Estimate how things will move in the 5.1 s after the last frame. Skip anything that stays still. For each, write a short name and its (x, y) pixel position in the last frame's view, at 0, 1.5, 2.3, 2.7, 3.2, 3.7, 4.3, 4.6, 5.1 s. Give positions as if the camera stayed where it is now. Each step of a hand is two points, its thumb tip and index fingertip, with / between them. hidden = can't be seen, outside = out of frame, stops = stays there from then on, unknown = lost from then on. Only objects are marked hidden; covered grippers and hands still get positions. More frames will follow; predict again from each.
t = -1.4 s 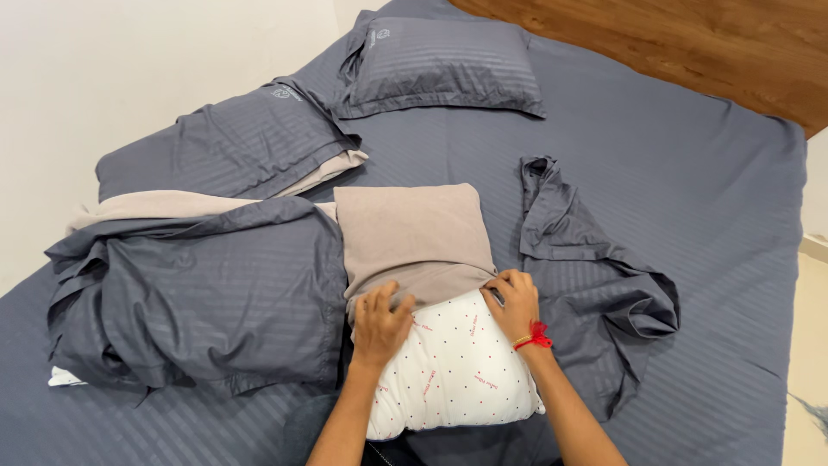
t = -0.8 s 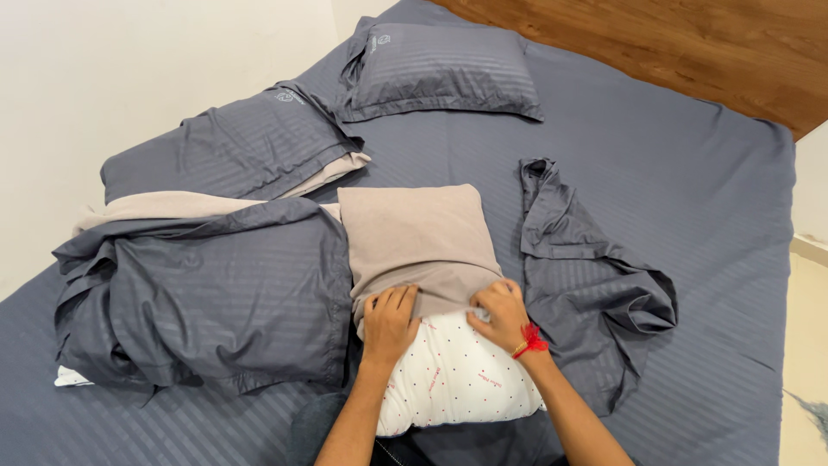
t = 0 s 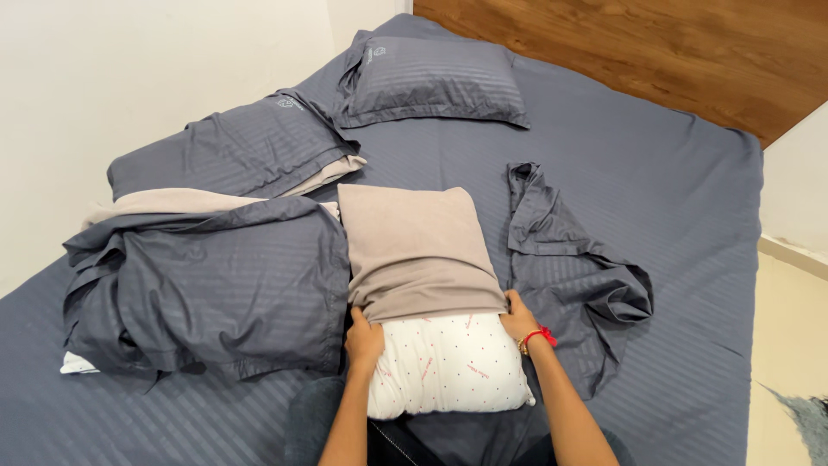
white dotted pillow: (446, 362) (440, 334) (405, 338) (425, 358) (415, 357) (453, 398) (433, 402) (445, 396) hidden
beige pillow cover: (419, 254) (446, 238) (443, 252) (448, 265) (441, 267) (441, 280) (440, 284) stops
left hand: (372, 322)/(358, 308) (486, 345)/(476, 312) (474, 350)/(472, 329) (411, 335)/(414, 306) (381, 309)/(380, 300) (388, 389)/(392, 383) (411, 387)/(417, 383) (411, 389)/(414, 378) (415, 341)/(391, 333)
right hand: (498, 312)/(500, 299) (506, 324)/(519, 312) (492, 366)/(501, 339) (479, 378)/(480, 375) (441, 307)/(448, 279) (424, 307)/(439, 260) (447, 422)/(439, 363) (465, 371)/(461, 366) (472, 340)/(477, 325)

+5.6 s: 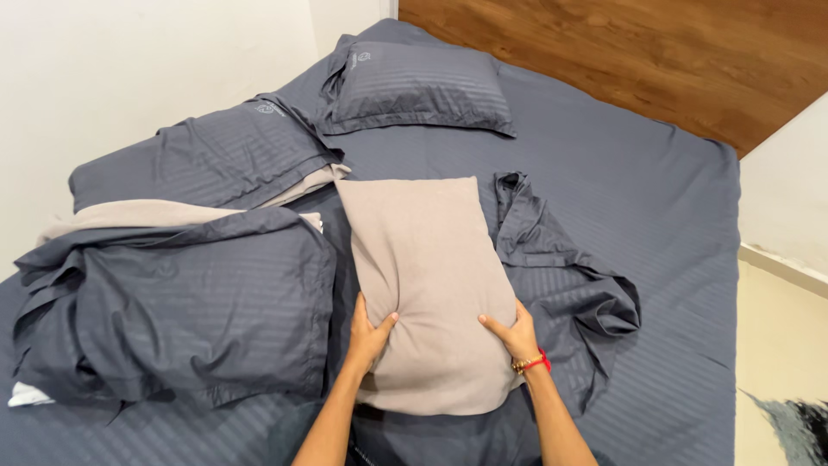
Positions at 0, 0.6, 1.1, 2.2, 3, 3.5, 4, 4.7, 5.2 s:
white dotted pillow: hidden (455, 374) (466, 361) (454, 368) (461, 367) hidden hidden hidden hidden
beige pillow cover: (430, 293) (427, 263) (424, 264) (422, 263) (421, 261) (421, 261) (420, 256) (421, 263) (433, 285)
left hand: (396, 314)/(362, 290) (365, 315)/(353, 323) (359, 312)/(345, 321) (349, 343)/(350, 331) (350, 339)/(340, 318) (420, 370)/(419, 350) (412, 344)/(413, 346) (395, 321)/(372, 302) (396, 339)/(366, 312)
right hand: (482, 318)/(493, 296) (492, 355)/(501, 322) (501, 354)/(516, 328) (358, 357)/(362, 350) (383, 359)/(388, 360) (446, 362)/(452, 364) (521, 361)/(522, 355) (491, 341)/(499, 337) (524, 359)/(528, 360)

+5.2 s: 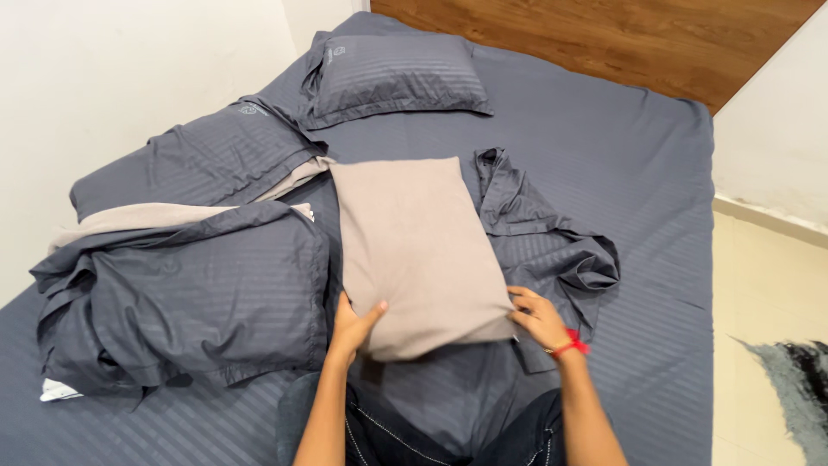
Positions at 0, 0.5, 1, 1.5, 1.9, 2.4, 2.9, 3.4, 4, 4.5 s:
beige pillow cover: (419, 254) (418, 269) (411, 254) (413, 260) (413, 287) (437, 278) (448, 313) (431, 299) (445, 334) (445, 334)
gray striped pillowcase: (543, 254) (543, 254) (543, 254) (543, 254) (543, 254) (543, 254) (543, 254) (545, 252) (499, 268) (410, 281)
left hand: (386, 306)/(357, 285) (420, 341)/(431, 257) (414, 349)/(428, 263) (420, 351)/(429, 264) (411, 379)/(399, 303) (421, 335)/(367, 292) (428, 345)/(398, 293) (441, 366)/(428, 300) (421, 325)/(420, 309) (224, 289)/(241, 289)
right hand: (512, 316)/(515, 318) (449, 342)/(454, 266) (438, 345)/(438, 265) (438, 345)/(438, 264) (442, 367)/(444, 288) (486, 322)/(523, 285) (533, 293)/(546, 286) (552, 273)/(562, 263) (442, 322)/(426, 314) (461, 286)/(482, 249)

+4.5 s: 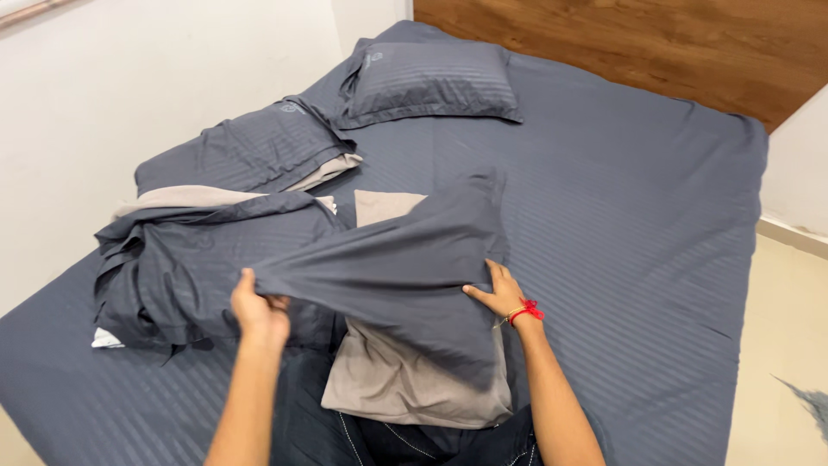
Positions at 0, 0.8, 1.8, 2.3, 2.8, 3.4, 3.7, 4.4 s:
gray striped pillowcase: (414, 278) (395, 272) (335, 292) (352, 293) (369, 288) (373, 275) (398, 284) (412, 272)
left hand: (246, 268)/(261, 270) (379, 310)/(392, 295) (399, 276)/(408, 274) (426, 294)/(424, 285) (390, 290)/(376, 265) (325, 238)/(320, 218) (469, 259)/(487, 234) (318, 214)/(319, 211)
right hand: (464, 289)/(489, 256) (483, 275)/(495, 253) (452, 282)/(455, 250) (455, 267)/(449, 270) (485, 277)/(488, 263) (476, 305)/(454, 281) (470, 283)/(506, 235) (493, 270)/(499, 265)

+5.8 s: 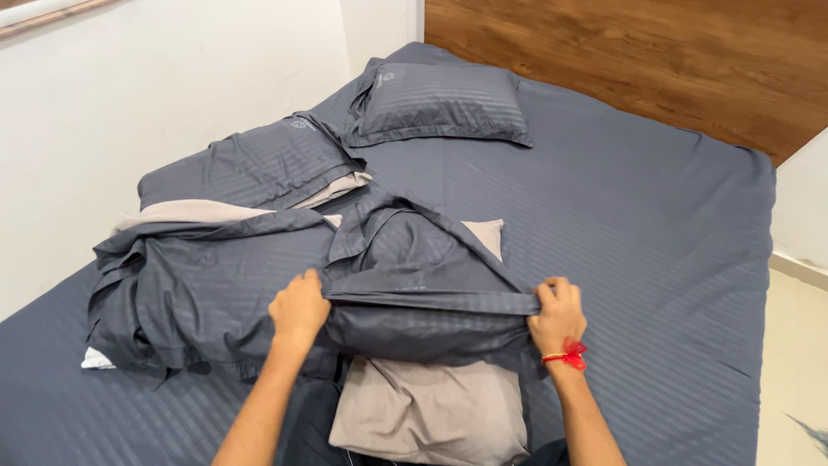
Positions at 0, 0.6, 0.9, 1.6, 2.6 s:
beige pillow cover: (433, 388) (433, 388) (433, 388) (433, 388) (414, 393)
gray striped pillowcase: (420, 285) (443, 125) (456, 197) (462, 296) (444, 265)
left hand: (318, 292)/(313, 285) (356, 125)/(348, 108) (371, 264)/(367, 252) (356, 347)/(358, 339) (395, 305)/(380, 291)
right hand: (541, 310)/(536, 296) (570, 169)/(571, 162) (533, 289)/(524, 275) (588, 368)/(571, 358) (384, 363)/(401, 334)

